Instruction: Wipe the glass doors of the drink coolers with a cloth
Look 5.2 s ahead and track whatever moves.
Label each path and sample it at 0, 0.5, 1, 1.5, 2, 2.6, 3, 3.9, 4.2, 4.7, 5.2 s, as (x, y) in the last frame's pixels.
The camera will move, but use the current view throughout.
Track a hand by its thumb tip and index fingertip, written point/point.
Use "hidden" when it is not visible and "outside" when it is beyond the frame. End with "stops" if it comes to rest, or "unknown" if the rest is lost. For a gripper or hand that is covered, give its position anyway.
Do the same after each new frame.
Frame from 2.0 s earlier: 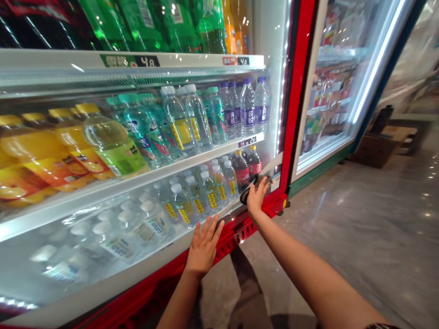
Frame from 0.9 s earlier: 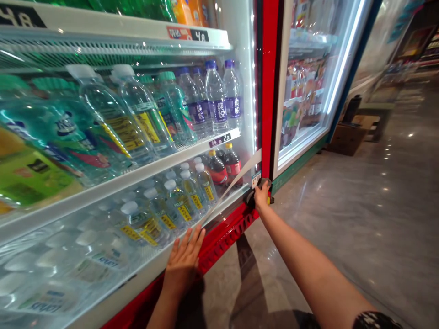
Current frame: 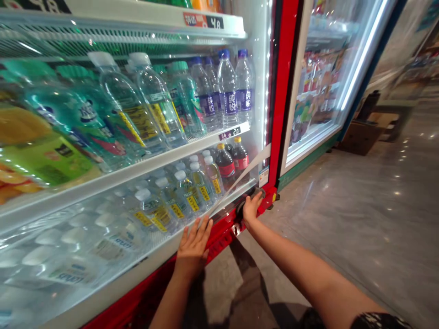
dark gray and yellow cleaning cloth: (250, 203) (243, 204) (219, 222) (197, 251) (203, 253) (134, 314) outside outside outside outside (133, 319)
left hand: (206, 244)/(211, 222) (192, 258)/(203, 239) (156, 303)/(175, 276) outside/(146, 302) outside/(132, 315) outside outside outside outside outside outside
right hand: (249, 197)/(261, 190) (240, 203)/(256, 193) (219, 241)/(211, 225) (206, 261)/(184, 270) (208, 262)/(191, 275) outside outside outside unknown

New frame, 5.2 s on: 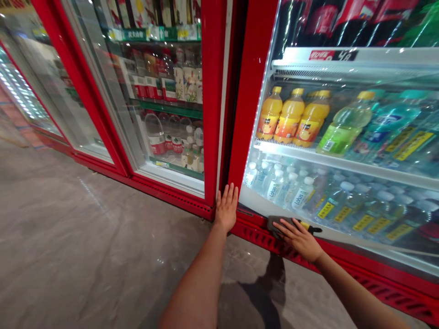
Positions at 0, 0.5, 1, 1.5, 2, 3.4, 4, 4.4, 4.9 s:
dark gray and yellow cleaning cloth: (285, 227) (314, 200) (357, 200) (268, 175) (239, 183) (254, 72) outside outside hidden
left hand: (230, 208)/(236, 187) (240, 202)/(248, 183) (244, 197)/(251, 178) (232, 197)/(236, 176) (219, 205)/(221, 185) (235, 119)/(237, 83) outside outside outside
right hand: (284, 235)/(275, 233) (306, 214)/(297, 204) (339, 212)/(339, 199) (266, 189)/(256, 179) (239, 196)/(227, 187) (249, 96)/(236, 85) outside outside unknown

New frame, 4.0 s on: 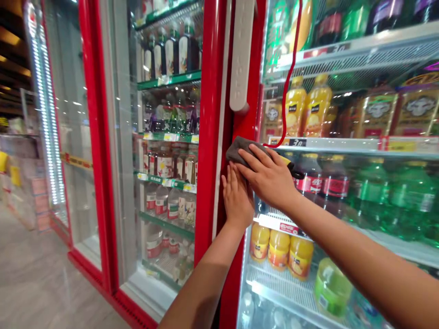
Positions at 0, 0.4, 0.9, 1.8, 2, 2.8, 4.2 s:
dark gray and yellow cleaning cloth: (250, 154) (245, 130) (270, 92) (240, 23) (253, 35) outside hidden
left hand: (249, 186)/(237, 167) (245, 174)/(235, 152) (258, 141)/(256, 114) (219, 29)/outside (227, 21)/(225, 22) outside/(233, 19) unknown
right hand: (245, 175)/(235, 165) (242, 150)/(232, 139) (266, 103)/(255, 102) (241, 42)/(226, 16) (254, 41)/(249, 29) outside unknown

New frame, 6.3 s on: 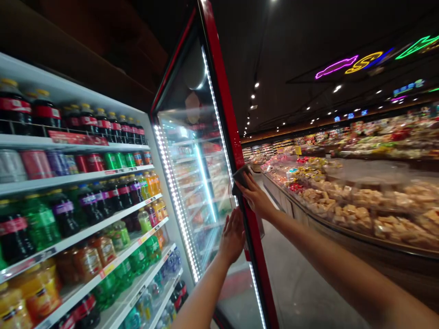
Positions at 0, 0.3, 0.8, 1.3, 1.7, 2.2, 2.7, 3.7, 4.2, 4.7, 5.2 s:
dark gray and yellow cleaning cloth: (241, 178) (250, 212) (242, 220) (249, 201) (252, 190) (257, 174) hidden (248, 120) (255, 119) (252, 119) (244, 123)
red-framed glass cooler door: (206, 201) (204, 205) (201, 206) (203, 203) (205, 186) (199, 172) (203, 166) (208, 157) stops
left hand: (241, 231)/(242, 213) (232, 237)/(238, 219) (232, 232)/(234, 213) (216, 226)/(222, 211) (211, 197)/(216, 187) (213, 176)/(213, 169) (221, 166)/(222, 159) (225, 156)/(223, 151) stops
right hand: (245, 196)/(235, 185) (253, 226)/(242, 215) (241, 235)/(237, 223) unknown

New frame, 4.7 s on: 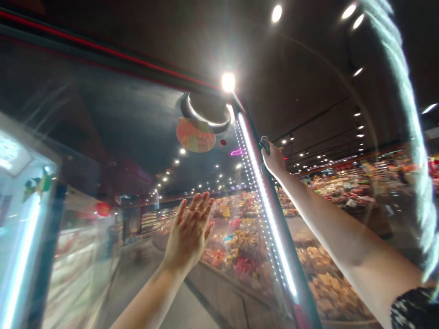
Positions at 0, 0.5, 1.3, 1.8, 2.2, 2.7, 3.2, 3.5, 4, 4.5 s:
dark gray and yellow cleaning cloth: (265, 147) (246, 152) (235, 154) (227, 152) (231, 155) (222, 155) (205, 158) (210, 168) (197, 170) (187, 176)
left hand: (209, 222)/(215, 200) (209, 224)/(212, 201) (208, 226)/(211, 203) (213, 229)/(211, 203) (180, 227)/(187, 202) (127, 237)/(128, 209) (128, 239)/(126, 211) (131, 240)/(126, 212) (130, 243)/(127, 213) (132, 245)/(131, 214)
right hand: (260, 152)/(260, 143) (248, 162)/(239, 151) (232, 156)/(233, 141) (224, 159)/(223, 145) (226, 161)/(225, 145) (214, 162)/(216, 145) (199, 166)/(199, 150) (209, 170)/(201, 164) (188, 178)/(184, 165) (180, 187)/(173, 175)

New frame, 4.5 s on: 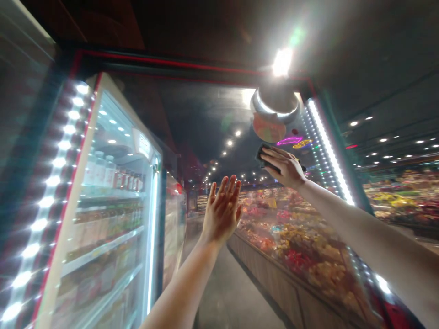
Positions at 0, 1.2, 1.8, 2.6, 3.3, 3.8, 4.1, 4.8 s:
dark gray and yellow cleaning cloth: (270, 156) (237, 155) (214, 152) (212, 163) (188, 183) (184, 169) (161, 169) (163, 163)
left hand: (238, 204)/(241, 182) (193, 242)/(198, 216) (194, 242)/(196, 217) (179, 244)/(190, 217) (204, 176)/(197, 158) (199, 178)/(203, 160) (183, 174)/(185, 154) (180, 170)/(181, 152)
right hand: (263, 166)/(257, 156) (232, 162)/(228, 149) (208, 162)/(203, 149) (211, 169)/(201, 161) (224, 184)/(216, 175) (223, 190)/(215, 178) (222, 191)/(214, 179) (221, 194)/(214, 182)

